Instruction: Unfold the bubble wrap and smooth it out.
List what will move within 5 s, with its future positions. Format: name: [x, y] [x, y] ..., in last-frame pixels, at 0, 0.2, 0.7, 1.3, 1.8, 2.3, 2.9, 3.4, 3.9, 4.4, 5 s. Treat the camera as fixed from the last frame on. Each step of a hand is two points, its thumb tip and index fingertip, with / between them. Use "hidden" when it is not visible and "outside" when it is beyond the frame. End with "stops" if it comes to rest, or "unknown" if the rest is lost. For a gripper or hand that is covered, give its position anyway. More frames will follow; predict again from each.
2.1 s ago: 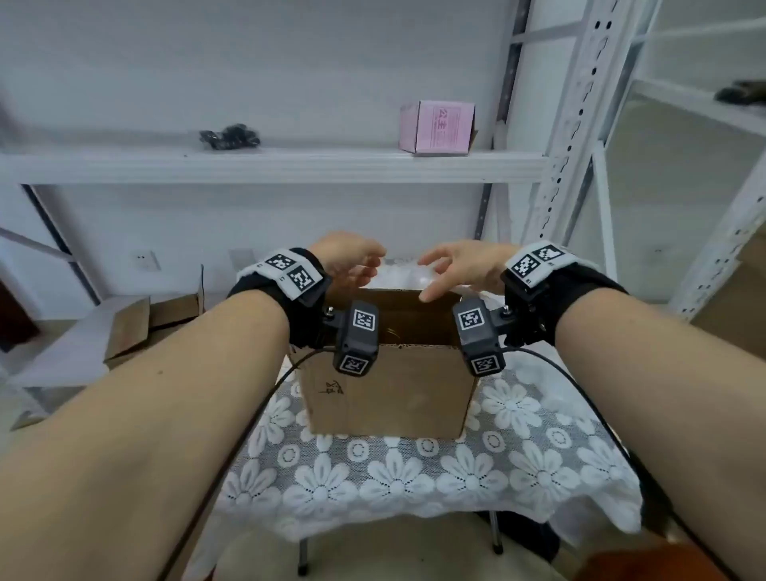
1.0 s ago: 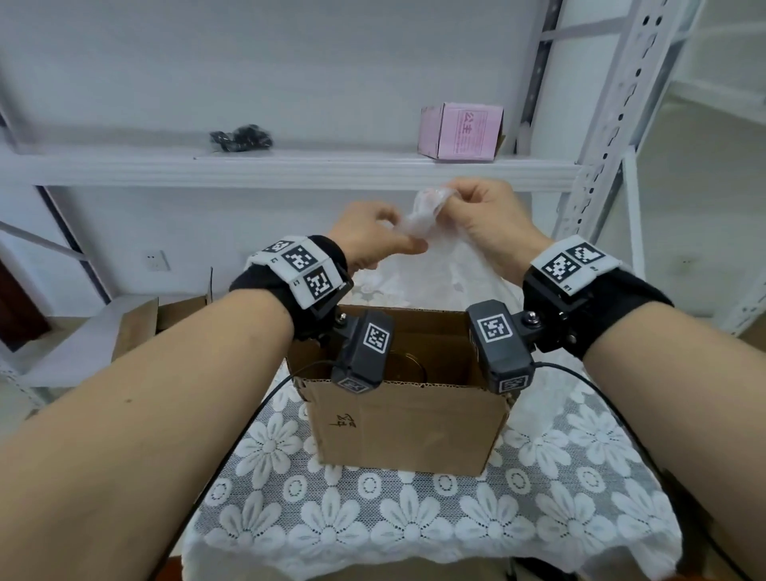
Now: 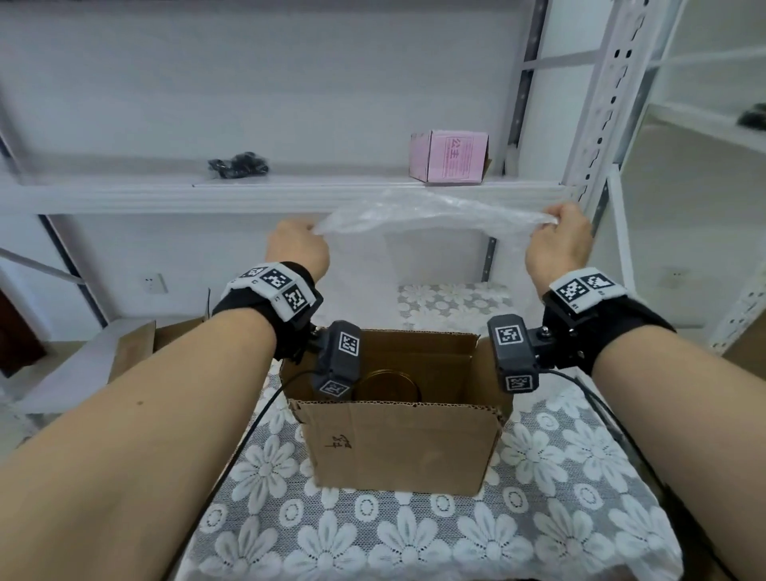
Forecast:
clear bubble wrap sheet: [429, 258] [425, 255] [435, 267] [423, 273] [414, 281] [446, 262] [469, 245] [498, 271] [467, 247] [483, 258] [540, 230]
left hand: [314, 236]/[322, 234] [373, 232]/[378, 236] [373, 254]/[365, 261] [343, 229]/[331, 256] [408, 260]/[407, 239] [381, 280]/[380, 275] [364, 242]/[358, 250] [423, 242]/[407, 245] [413, 248]/[408, 235] [410, 273]/[411, 280] [390, 236]/[412, 248]
right hand: [550, 227]/[544, 212] [440, 263]/[467, 199] [479, 203]/[467, 204] [487, 242]/[497, 229] [416, 292]/[423, 271] [483, 191]/[483, 214] [569, 167]/[568, 189] [422, 224]/[437, 216] [493, 167]/[499, 179] [526, 190]/[520, 189] [445, 312]/[471, 287]

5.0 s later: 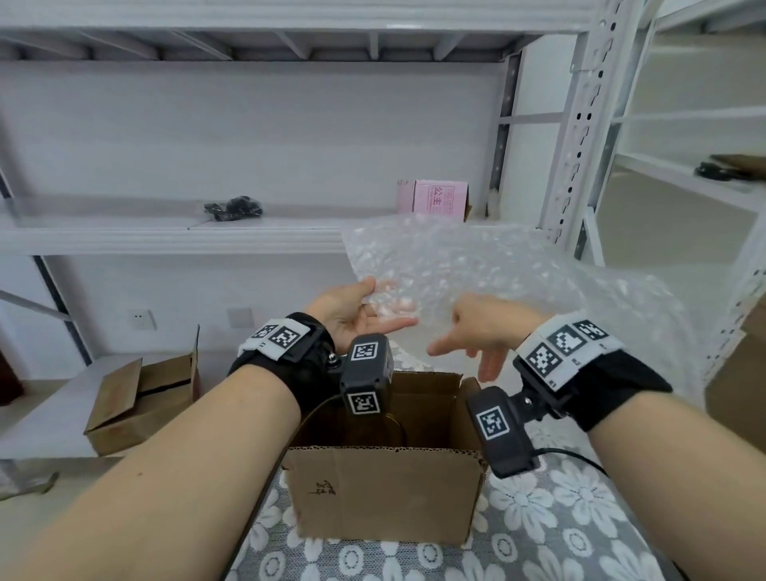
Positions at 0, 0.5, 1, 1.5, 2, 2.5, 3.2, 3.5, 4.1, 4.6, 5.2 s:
clear bubble wrap sheet: [515, 276] [560, 285] [550, 293] [465, 317] [439, 326] [429, 326] [417, 323] [409, 324] [433, 331] [440, 334] [442, 331]
left hand: [375, 280]/[397, 291] [402, 279]/[413, 282] [399, 265]/[417, 258] [398, 280]/[398, 297] [396, 272]/[402, 298] [406, 283]/[408, 296] [322, 249]/[327, 266] [327, 239]/[324, 273] [419, 286]/[405, 231] [437, 280]/[425, 300] [447, 267]/[450, 288]
right hand: [428, 354]/[453, 329] [466, 294]/[459, 302] [457, 268]/[469, 272] [489, 289]/[493, 266] [449, 264]/[449, 281] [430, 261]/[430, 280] [494, 295]/[494, 311] [433, 305]/[454, 289] [465, 295]/[483, 310] [469, 293]/[474, 293] [461, 262]/[457, 286]

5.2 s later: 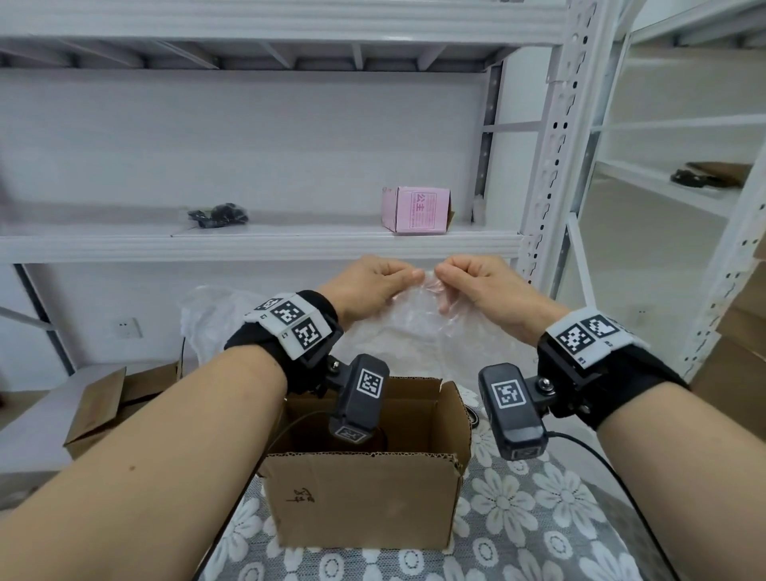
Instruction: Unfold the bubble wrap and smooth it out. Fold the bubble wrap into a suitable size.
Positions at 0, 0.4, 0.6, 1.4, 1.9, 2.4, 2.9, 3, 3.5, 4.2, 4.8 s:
clear bubble wrap sheet: [419, 335] [418, 331] [417, 331] [407, 324] [432, 318] [428, 266] [400, 257] [388, 259] [390, 280] [404, 300] [386, 306]
left hand: [423, 273]/[426, 293] [416, 265]/[431, 277] [417, 266]/[430, 278] [350, 273]/[351, 275] [356, 384]/[381, 363] [420, 222]/[412, 197] [386, 210]/[360, 231] [367, 206]/[359, 221] [297, 238]/[314, 238] [396, 266]/[391, 261] [368, 264]/[374, 266]
right hand: [437, 268]/[434, 291] [437, 259]/[427, 282] [438, 258]/[426, 284] [423, 347]/[438, 279] [490, 290]/[478, 293] [470, 200]/[459, 205] [463, 234]/[468, 221] [446, 257]/[457, 242] [452, 247]/[453, 257] [407, 252]/[421, 225] [406, 263]/[415, 255]

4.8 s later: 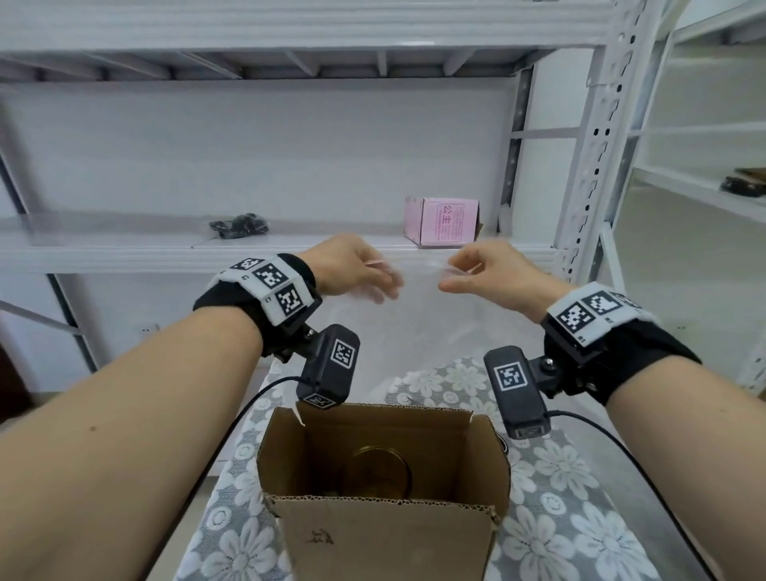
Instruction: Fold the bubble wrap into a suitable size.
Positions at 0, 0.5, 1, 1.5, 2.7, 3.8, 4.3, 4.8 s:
clear bubble wrap sheet: [413, 329] [404, 335] [412, 326] [433, 323] [405, 207] [304, 290] [290, 275] [235, 281]
left hand: [394, 284]/[400, 286] [381, 274]/[385, 293] [392, 267]/[385, 237] [431, 245]/[438, 260] [520, 319]/[445, 257] [431, 260]/[445, 271] [283, 240]/[312, 249] [335, 280]/[329, 274]
right hand: [435, 283]/[444, 273] [434, 254]/[443, 276] [440, 250]/[459, 274] [441, 240]/[449, 265] [500, 203]/[468, 204] [447, 342]/[468, 275] [519, 320]/[505, 322] [484, 330]/[471, 329]

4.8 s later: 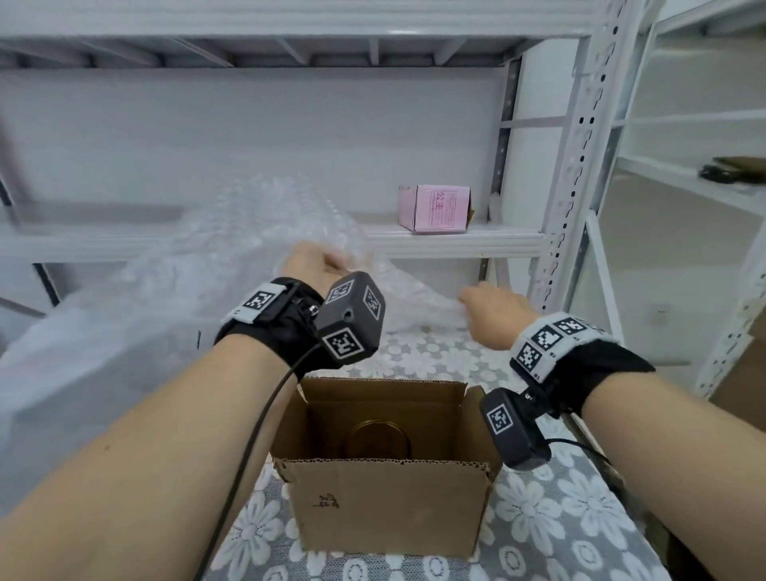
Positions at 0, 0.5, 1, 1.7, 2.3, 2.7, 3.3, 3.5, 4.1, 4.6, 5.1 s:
clear bubble wrap sheet: [239, 264] [332, 269] [362, 285] [354, 291] [363, 306] [366, 227] [381, 307] [376, 318] [372, 325] [389, 322] [394, 320]
left hand: [336, 262]/[331, 255] [346, 221]/[356, 229] [329, 263]/[341, 233] [295, 288]/[307, 248] [319, 284]/[303, 314] [379, 238]/[368, 242] [378, 228]/[398, 180] [375, 240]/[378, 236] [354, 228]/[356, 239] [402, 219]/[397, 241] [398, 214]/[405, 233]
right hand: [477, 309]/[465, 309] [436, 347]/[424, 353] [392, 221]/[426, 178] [399, 134]/[399, 157] [405, 185]/[399, 186] [401, 110]/[395, 113] [392, 238]/[390, 233] [393, 246]/[402, 238] [410, 222]/[416, 238] [401, 215]/[421, 241] [410, 202]/[419, 228]

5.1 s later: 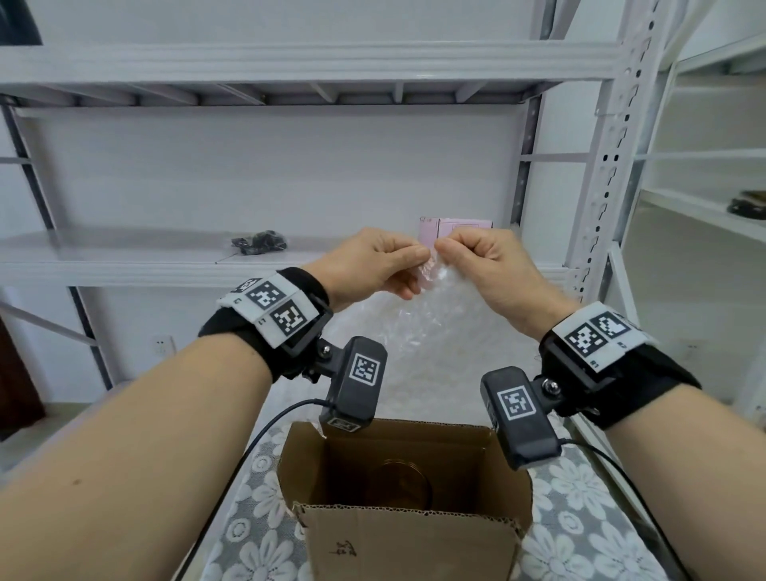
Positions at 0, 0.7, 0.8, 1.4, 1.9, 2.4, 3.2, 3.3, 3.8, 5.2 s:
clear bubble wrap sheet: [419, 359] [417, 353] [418, 352] [406, 355] [389, 332] [372, 328] [389, 311] [389, 312] [398, 335] [430, 287]
left hand: [425, 253]/[432, 272] [376, 247]/[385, 268] [372, 248]/[383, 267] [383, 280]/[379, 302] [367, 229]/[363, 244] [395, 235]/[390, 230] [380, 343]/[321, 239] [379, 315]/[314, 210] [379, 305]/[366, 276] [437, 360]/[383, 252]
right hand: [437, 242]/[446, 268] [466, 249]/[490, 280] [468, 245]/[491, 278] [496, 239]/[508, 275] [413, 262]/[453, 240] [383, 279]/[393, 264] [444, 249]/[419, 262] [446, 245]/[426, 259] [466, 232]/[470, 246] [468, 260]/[459, 262]

